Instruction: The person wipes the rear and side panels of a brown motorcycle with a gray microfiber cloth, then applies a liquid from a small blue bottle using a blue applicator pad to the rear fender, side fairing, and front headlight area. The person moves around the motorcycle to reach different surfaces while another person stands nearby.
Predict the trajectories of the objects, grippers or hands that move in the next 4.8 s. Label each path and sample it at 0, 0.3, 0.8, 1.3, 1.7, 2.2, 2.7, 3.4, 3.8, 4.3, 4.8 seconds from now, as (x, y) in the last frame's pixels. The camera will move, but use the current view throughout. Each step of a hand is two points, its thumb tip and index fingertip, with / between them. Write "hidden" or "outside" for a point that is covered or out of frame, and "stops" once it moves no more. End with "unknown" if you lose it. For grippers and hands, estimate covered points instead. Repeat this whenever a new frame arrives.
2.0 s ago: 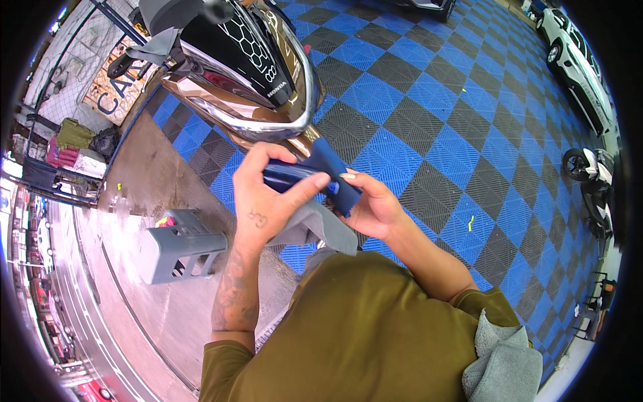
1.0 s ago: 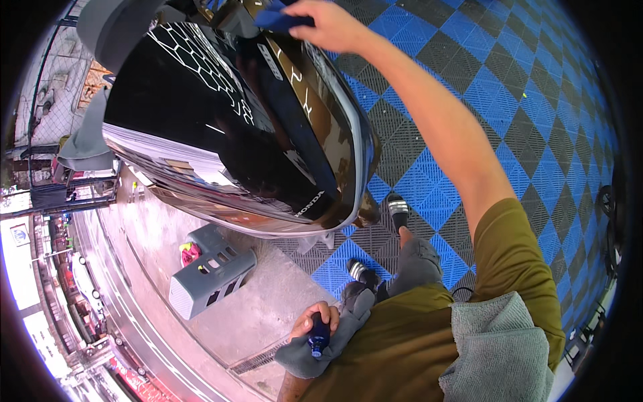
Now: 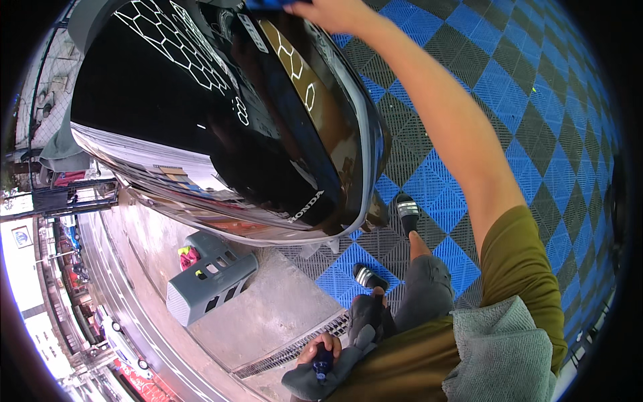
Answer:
small blue bottle: (323, 361) (320, 362) (320, 365) (323, 367) (323, 364) (331, 362) (323, 368) (317, 364) (311, 364) (305, 361) (298, 363)
blue applicator pad: (267, 3) (275, 35) (308, 104) (291, 43) (350, 125) (298, 7) (370, 185) (366, 198) (371, 155) (372, 137) (371, 144)
gray microfiber cloth: (323, 374) (322, 375) (322, 379) (325, 380) (325, 378) (331, 377) (324, 381) (318, 377) (312, 376) (305, 373) (300, 373)
left hand: (311, 346)/(329, 349) (308, 348)/(326, 352) (310, 351)/(326, 354) (314, 353)/(331, 358) (314, 350)/(330, 356) (322, 346)/(338, 352) (315, 352)/(330, 358) (310, 350)/(324, 357) (304, 349)/(317, 356) (299, 347)/(311, 354) (293, 349)/(305, 356)
right hand: (291, 7)/outside (309, 52)/(286, 41) (339, 110)/(315, 103) (315, 43)/(298, 33) (371, 136)/(361, 126) (324, 9)/(307, 1) (384, 188)/(376, 179) (376, 206)/(370, 193) (376, 170)/(379, 159) (373, 154)/(378, 139) (377, 162)/(378, 144)

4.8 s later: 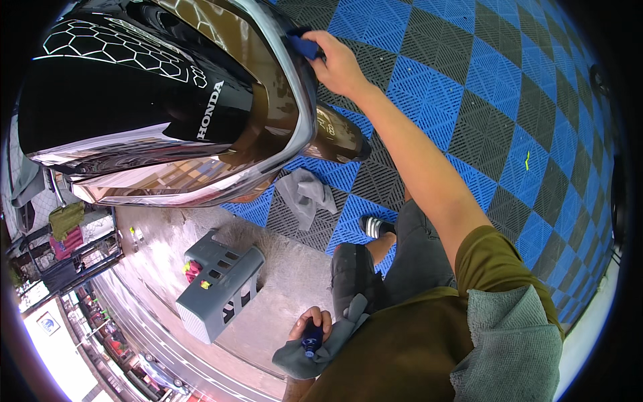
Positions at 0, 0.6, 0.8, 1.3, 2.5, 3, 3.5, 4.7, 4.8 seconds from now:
small blue bottle: (311, 338) (317, 345) (321, 355) (296, 353) (182, 333) (212, 347) (190, 323) (185, 320) (184, 320)
blue applicator pad: (302, 45) (275, 38) (298, 101) (349, 222) (237, 355) (282, 45) (274, 114) (254, 125) (227, 161)
gray microfiber cloth: (318, 352) (322, 358) (327, 369) (314, 373) (200, 363) (222, 364) (196, 338) (188, 334) (188, 333)
left hand: (298, 319)/(318, 326) (304, 328)/(323, 333) (307, 337)/(328, 342) (271, 359)/(290, 327) (157, 318)/(179, 320) (199, 321)/(221, 337) (182, 300)/(199, 317) (176, 296)/(192, 313) (176, 297)/(193, 312)
right hand: (318, 62)/(309, 42) (296, 52)/(282, 38) (318, 115)/(312, 101) (361, 218)/(355, 216) (267, 361)/(232, 344) (288, 65)/(287, 40) (273, 141)/(277, 116) (253, 154)/(258, 138) (240, 184)/(237, 167)

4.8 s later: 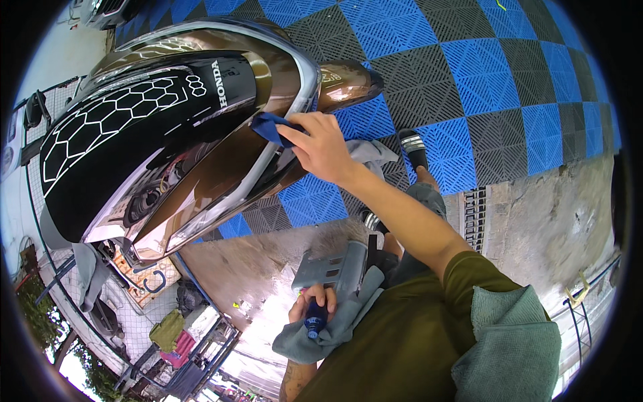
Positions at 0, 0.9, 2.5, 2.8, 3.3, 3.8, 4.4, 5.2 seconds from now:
small blue bottle: (315, 317) (310, 311) (327, 297) (320, 301) (311, 305) (303, 310) (303, 312) (297, 316)
blue applicator pad: (271, 128) (293, 41) (270, 39) (306, 98) (303, 84) (299, 103) (310, 95) (215, 194)
gray microfiber cloth: (327, 330) (323, 323) (340, 310) (333, 313) (324, 314) (313, 318) (313, 323) (306, 326)
left hand: (294, 295)/(322, 304) (288, 291)/(313, 299) (303, 270)/(332, 282) (299, 278)/(325, 290) (295, 284)/(316, 295) (288, 291)/(308, 300) (287, 294)/(309, 303) (282, 301)/(300, 308)
right hand: (295, 143)/(283, 125) (304, 50)/(292, 34) (283, 49)/(271, 37) (304, 101)/(302, 81) (300, 99)/(304, 81) (307, 117)/(305, 100) (304, 123)/(306, 104) (238, 209)/(231, 197)

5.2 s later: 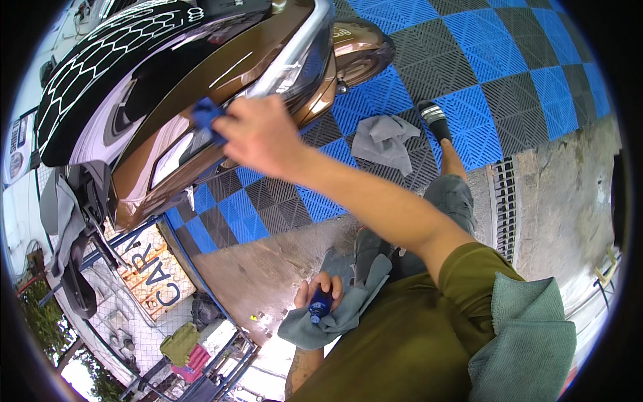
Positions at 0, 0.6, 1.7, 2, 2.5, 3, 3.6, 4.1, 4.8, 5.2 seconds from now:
small blue bottle: (320, 303) (314, 313) (323, 302) (323, 297) (302, 260) (255, 327) (292, 333) (239, 323) (200, 305) (194, 304)
blue applicator pad: (208, 118) (163, 162) (320, 62) (332, 29) (337, 161) (333, 277) (356, 75) (297, 17) (283, 39) (128, 190)
gray microfiber cloth: (334, 317) (329, 325) (342, 313) (343, 311) (326, 288) (320, 363) (332, 356) (267, 340) (222, 323) (215, 320)
left hand: (298, 281)/(324, 292) (292, 295)/(317, 301) (297, 280)/(328, 290) (296, 277)/(326, 285) (280, 265)/(293, 242) (305, 327)/(242, 312) (242, 297)/(293, 308) (205, 293)/(244, 303) (175, 279)/(202, 288) (170, 278)/(196, 289)
right hand: (237, 141)/(228, 120) (190, 177)/(182, 165) (322, 69)/(325, 52) (326, 48)/(331, 36) (345, 153)/(328, 151) (346, 273)/(319, 264) (363, 67)/(347, 68) (290, 36)/(300, 18) (270, 63)/(284, 44) (152, 202)/(137, 187)

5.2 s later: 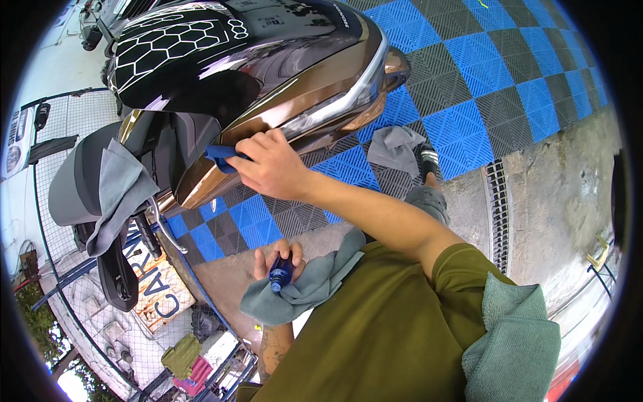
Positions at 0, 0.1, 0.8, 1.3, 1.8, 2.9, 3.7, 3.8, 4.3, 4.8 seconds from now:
small blue bottle: (280, 272) (278, 273) (276, 272) (284, 268) (288, 266) (271, 287) (265, 293) stops
blue applicator pad: (223, 157) (239, 146) (303, 84) (354, 57) (310, 77) (279, 109) (174, 190) (185, 187) (189, 198) (198, 192)
gray microfiber cloth: (303, 284) (301, 285) (298, 284) (306, 281) (310, 279) (291, 298) (283, 302) stops
left hand: (253, 250)/(284, 257) (251, 251)/(282, 259) (249, 249)/(280, 255) (256, 244)/(289, 250) (259, 243)/(293, 249) (245, 270)/(271, 273) (242, 279)/(263, 281) (242, 279)/(262, 281) (241, 282)/(262, 283) (245, 277)/(264, 282)
right hand: (248, 171)/(238, 155) (268, 157)/(259, 139) (294, 109)/(296, 90) (351, 74)/(354, 56) (327, 96)/(323, 75) (281, 130)/(284, 110) (197, 207)/(187, 192) (210, 196)/(199, 180) (217, 204)/(199, 196) (225, 199)/(208, 189)

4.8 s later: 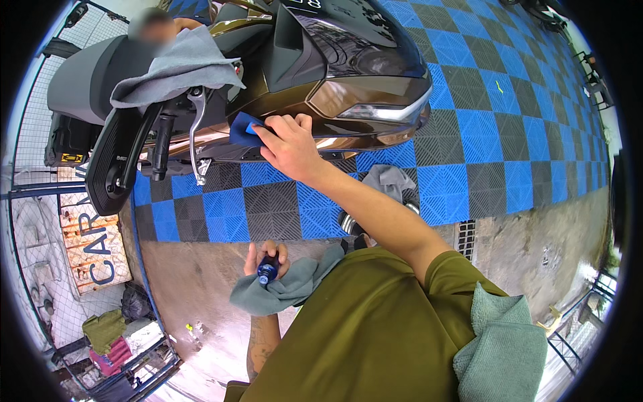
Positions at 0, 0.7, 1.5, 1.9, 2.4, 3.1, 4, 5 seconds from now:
small blue bottle: (267, 268) (304, 274) (342, 286) (335, 294) (297, 257) (308, 199) (325, 175) (308, 186)
blue applicator pad: (246, 130) (406, 90) (414, 85) (423, 76) (402, 222) (360, 190) (339, 177) (296, 115)
gray microfiber cloth: (286, 283) (332, 278) (364, 280) (338, 303) (288, 264) (313, 225) (318, 223) (318, 223)
left hand: (248, 244)/(271, 254) (297, 243)/(310, 259) (343, 263)/(349, 268) (341, 276)/(345, 287) (302, 241)/(323, 239) (299, 189)/(307, 194) (328, 165)/(323, 170) (304, 192)/(309, 181)
right hand: (269, 150)/(262, 130) (398, 102)/(403, 92) (411, 95)/(413, 85) (426, 77)/(425, 77) (410, 219)/(400, 213) (364, 195)/(355, 189) (344, 175)/(338, 174) (291, 128)/(296, 116)

